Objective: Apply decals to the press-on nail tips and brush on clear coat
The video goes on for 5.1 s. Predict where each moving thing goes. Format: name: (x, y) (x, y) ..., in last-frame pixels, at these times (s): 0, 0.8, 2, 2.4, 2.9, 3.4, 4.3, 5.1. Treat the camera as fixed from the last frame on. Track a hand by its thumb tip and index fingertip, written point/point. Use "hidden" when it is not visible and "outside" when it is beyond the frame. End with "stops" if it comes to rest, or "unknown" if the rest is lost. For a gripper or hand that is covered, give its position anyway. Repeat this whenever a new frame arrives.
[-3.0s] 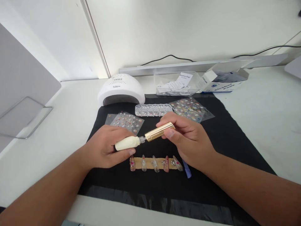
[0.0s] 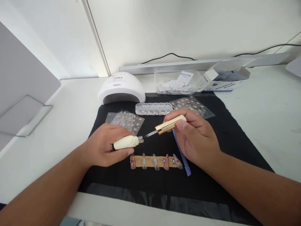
gold polish cap with brush: (168, 126) (174, 123) (167, 145) (167, 146) (166, 145) (167, 144) (164, 142) (167, 140)
left hand: (133, 146)/(133, 145) (129, 143)/(129, 141) stops
right hand: (173, 117)/(167, 121) (180, 114)/(172, 120) (163, 135)/(167, 143) (162, 134)/(166, 143) (163, 134)/(166, 143) (163, 133)/(167, 143) (162, 131)/(166, 140) (164, 129)/(167, 138)

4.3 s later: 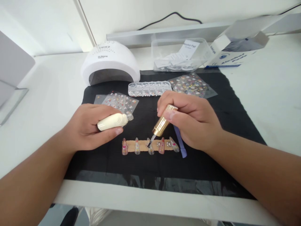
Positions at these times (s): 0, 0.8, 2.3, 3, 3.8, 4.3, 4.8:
gold polish cap with brush: (163, 123) (166, 121) (165, 124) (164, 128) (164, 118) (164, 115) (164, 112)
right hand: (160, 110)/(164, 121) (163, 107)/(166, 118) (160, 110)/(165, 121) (159, 116)/(164, 125) (162, 106)/(166, 116) (161, 103)/(165, 113) (161, 101)/(166, 110)

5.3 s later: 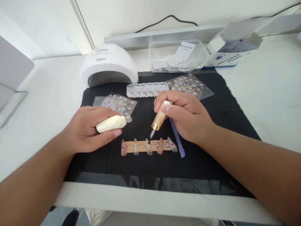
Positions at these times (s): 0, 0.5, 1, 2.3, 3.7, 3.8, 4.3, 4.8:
cream nail polish bottle: (112, 124) (112, 123) (112, 124) (118, 127) (113, 125) (112, 124) (112, 124) (115, 123)
gold polish cap with brush: (160, 117) (162, 125) (164, 125) (160, 106) (183, 103) (179, 116) (170, 127) (173, 123)
left hand: (120, 128)/(120, 124) (120, 128)/(119, 123) (120, 128)/(120, 125) (124, 131)/(126, 126) (119, 129)/(120, 127) (119, 128)/(120, 124) (118, 128)/(118, 124) (120, 126)/(121, 123)
right hand: (156, 105)/(162, 116) (157, 113)/(164, 123) (157, 110)/(163, 121) (172, 99)/(157, 103) (198, 84)/(180, 103) (185, 97)/(177, 114) (163, 114)/(172, 125) (167, 108)/(173, 120)

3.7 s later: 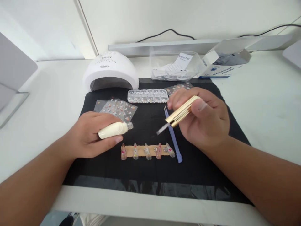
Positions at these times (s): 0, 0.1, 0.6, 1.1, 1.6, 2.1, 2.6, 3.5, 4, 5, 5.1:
gold polish cap with brush: (180, 113) (177, 124) (168, 133) (171, 130) (175, 131) (174, 128) (172, 129) (171, 126) (172, 130) (173, 111) (171, 112)
right hand: (193, 97)/(177, 112) (182, 108)/(174, 122) (162, 121)/(170, 131) (165, 116)/(171, 127) (172, 114)/(175, 126) (170, 112)/(173, 123) (169, 115)/(173, 125) (168, 113)/(173, 122) (167, 117)/(171, 127) (189, 99)/(169, 106) (188, 102)/(168, 108)

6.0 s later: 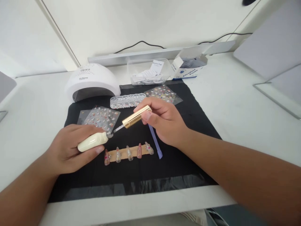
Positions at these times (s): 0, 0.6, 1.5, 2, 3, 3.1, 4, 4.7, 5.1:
cream nail polish bottle: (94, 141) (87, 135) (87, 134) (88, 134) (93, 134) (95, 134) (99, 135) (95, 134) (94, 134)
gold polish cap with brush: (135, 117) (146, 134) (144, 132) (146, 128) (144, 104) (141, 105) (132, 114) (144, 112) (143, 130)
left hand: (100, 143)/(104, 136) (94, 136)/(98, 132) (96, 135)/(99, 132) (97, 135)/(98, 132) (99, 136)/(102, 133) (101, 137)/(102, 133) (104, 138)/(105, 135) (100, 136)/(102, 133) (100, 136)/(101, 133)
right hand: (138, 112)/(135, 116) (140, 123)/(145, 129) (139, 123)/(142, 130) (140, 118)/(143, 124) (148, 92)/(143, 101) (147, 95)/(141, 103) (134, 108)/(129, 111) (143, 100)/(143, 108) (137, 120)/(141, 127)

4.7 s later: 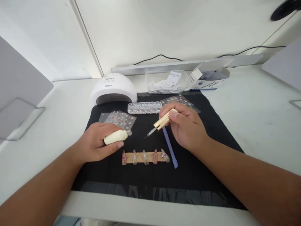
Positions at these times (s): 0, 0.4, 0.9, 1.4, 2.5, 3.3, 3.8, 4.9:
gold polish cap with brush: (164, 121) (161, 138) (162, 139) (163, 138) (163, 134) (160, 141) (160, 141) (158, 120)
right hand: (164, 110)/(162, 118) (157, 128)/(159, 135) (157, 129)/(159, 135) (159, 129)/(160, 134) (159, 125)/(160, 131) (156, 131)/(158, 137) (156, 131)/(158, 137) (164, 113)/(157, 118)

